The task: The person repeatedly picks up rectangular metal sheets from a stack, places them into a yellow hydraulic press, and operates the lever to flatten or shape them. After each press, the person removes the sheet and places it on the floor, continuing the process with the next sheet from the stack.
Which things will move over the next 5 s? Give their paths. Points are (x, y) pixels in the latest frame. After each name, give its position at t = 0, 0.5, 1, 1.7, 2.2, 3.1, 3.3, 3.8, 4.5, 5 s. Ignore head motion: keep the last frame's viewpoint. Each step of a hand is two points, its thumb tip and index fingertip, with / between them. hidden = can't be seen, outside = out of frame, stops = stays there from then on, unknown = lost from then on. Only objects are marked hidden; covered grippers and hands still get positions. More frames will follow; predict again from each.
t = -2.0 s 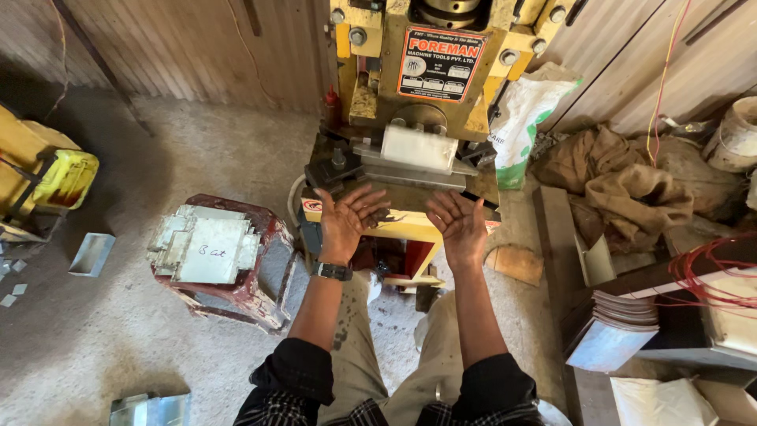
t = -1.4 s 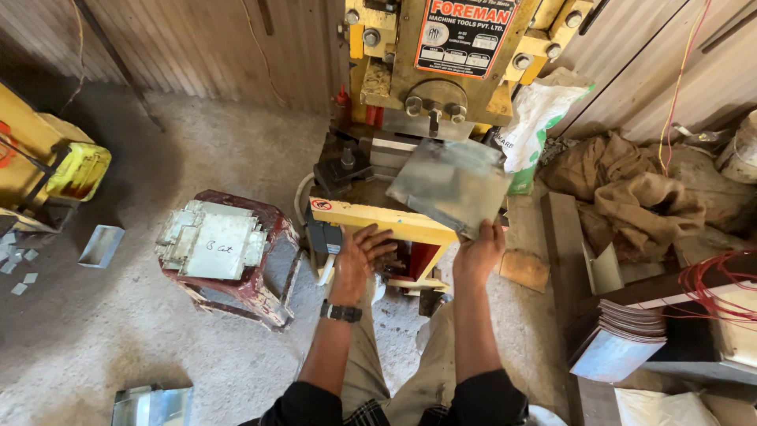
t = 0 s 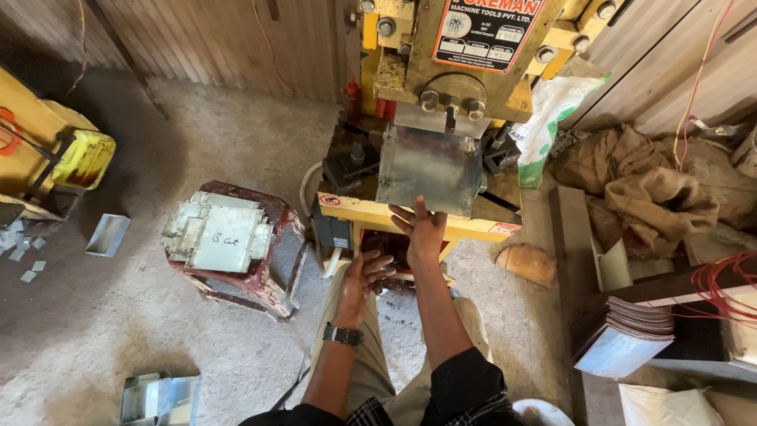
plain galvanized metal sheet: (429, 170) (426, 172) (426, 161) (421, 241) (419, 161) (425, 162) (425, 154) (412, 171) (208, 346) outside
left hand: (356, 255)/(378, 254) (358, 256)/(381, 255) (361, 246)/(383, 246) (367, 218)/(383, 218) (387, 180)/(367, 169) (377, 177)/(370, 176) (379, 173)/(373, 170) (375, 188)/(359, 171) (172, 372)/(161, 381) outside
right hand: (420, 199)/(424, 199) (426, 195)/(415, 195) (428, 181)/(424, 185) (468, 220)/(450, 222) (454, 199)/(459, 184) (466, 194)/(469, 192) (465, 192)/(469, 188) (459, 217)/(470, 196) (493, 259)/(477, 251) (505, 271)/(494, 267)

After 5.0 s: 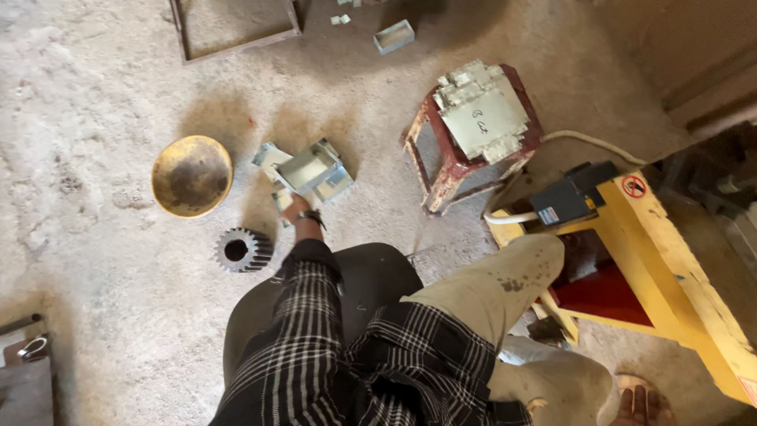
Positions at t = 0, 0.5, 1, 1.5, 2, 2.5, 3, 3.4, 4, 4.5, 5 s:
plain galvanized metal sheet: (306, 168) (328, 152) stops
metal sheet marked "B cut": (483, 121) (483, 121) (483, 121) (497, 120) (496, 101) (566, 135) (750, 278) (752, 284) outside outside outside
left hand: (295, 183)/(291, 196) (396, 167)/(390, 173) (472, 142)/(473, 162) (485, 124)/(471, 120) (486, 118)/(481, 123) (489, 155)/(487, 165) (637, 234)/(624, 243) (660, 237)/(651, 242) (666, 224)/(657, 233) (672, 210)/(678, 230) (714, 291)/(685, 299)
right hand: (678, 410)/(665, 392) (665, 416)/(656, 405) outside outside (657, 417)/(658, 411) (629, 345)/(621, 330) (711, 362)/(713, 348) (718, 354)/(713, 343) (737, 354)/(713, 342) outside/(738, 339) outside/(744, 339)

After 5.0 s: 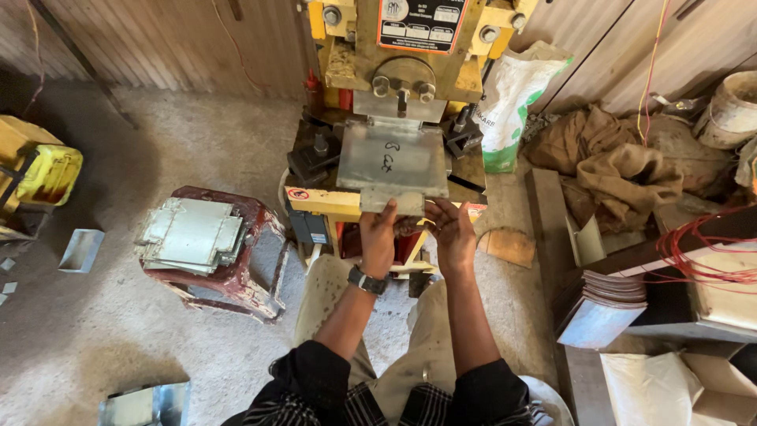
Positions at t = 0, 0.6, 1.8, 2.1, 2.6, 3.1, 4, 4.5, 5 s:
metal sheet marked "B cut": (393, 162) (433, 251) (394, 168) (395, 167) (401, 166) (404, 176) (394, 157) (397, 155) (376, 182)
left hand: (393, 201)/(396, 216) (371, 219)/(383, 216) (312, 191)/(354, 196) (310, 190)/(357, 192) (322, 200)/(359, 199) (328, 222)/(355, 216) (324, 231)/(348, 228) (326, 231)/(351, 226) (298, 210)/(340, 202)
right hand: (470, 204)/(435, 200) (502, 219)/(485, 225) (467, 194)/(433, 185) (473, 196)/(426, 188) (451, 187)/(441, 181) (417, 211)/(405, 212) (399, 188)/(386, 194) (410, 174)/(394, 175) (431, 191)/(429, 198)

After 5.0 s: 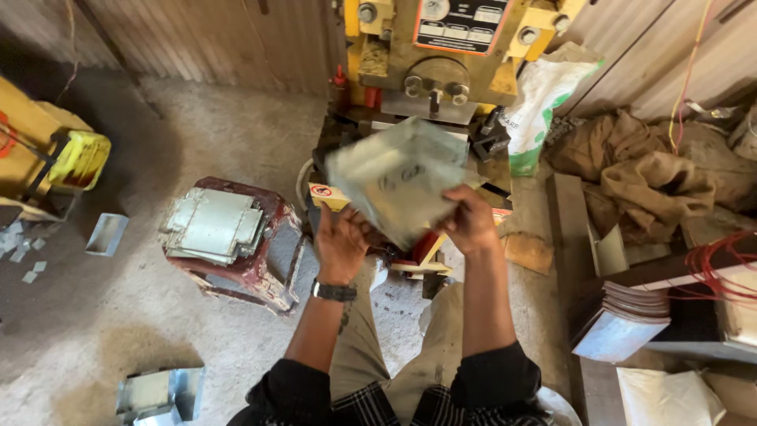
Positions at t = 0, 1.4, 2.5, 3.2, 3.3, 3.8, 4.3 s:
metal sheet marked "B cut": (400, 180) (417, 151) (418, 165) (335, 221) (296, 237) (200, 391) outside
left hand: (323, 203)/(364, 197) (369, 172)/(365, 171) (379, 186)/(365, 165) (279, 276)/(266, 246) (236, 292)/(233, 269) (162, 413)/outside outside
right hand: (455, 191)/(453, 198) (461, 183)/(464, 182) (482, 202)/(476, 189) (412, 232)/(394, 219) (408, 233)/(386, 227) (470, 244)/(458, 243) (469, 251)/(464, 253)

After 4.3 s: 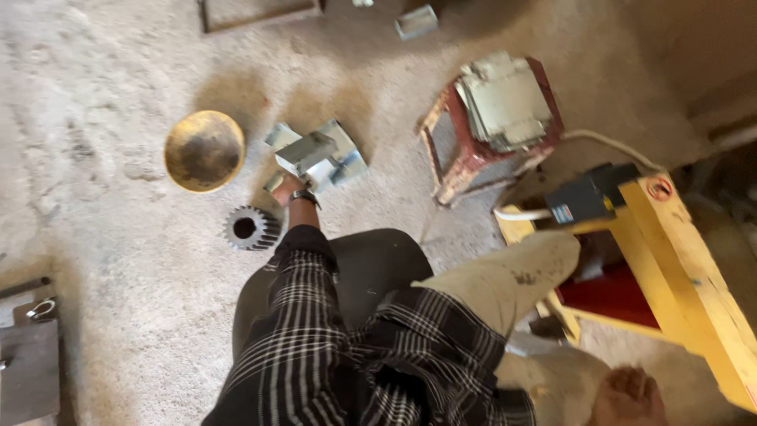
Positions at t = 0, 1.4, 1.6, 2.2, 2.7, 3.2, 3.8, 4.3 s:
metal sheet marked "B cut": (305, 154) (285, 156) (285, 156) (285, 156) (285, 156) hidden hidden hidden
notched galvanized metal sheet: (507, 101) (507, 101) (502, 87) (509, 86) (646, 162) outside outside outside
left hand: (284, 165)/(286, 180) (491, 135)/(475, 148) (488, 136)/(475, 147) (482, 106)/(477, 108) (542, 178)/(542, 185) (658, 270)/(648, 272) (706, 264)/(698, 281) (703, 261)/(707, 273)
right hand: (661, 372)/(650, 365) (608, 384)/(612, 380) (606, 382)/(610, 377) (620, 377)/(623, 374) (622, 323)/(614, 306) (707, 352)/(700, 339) (752, 360)/(728, 336) outside/(736, 326)

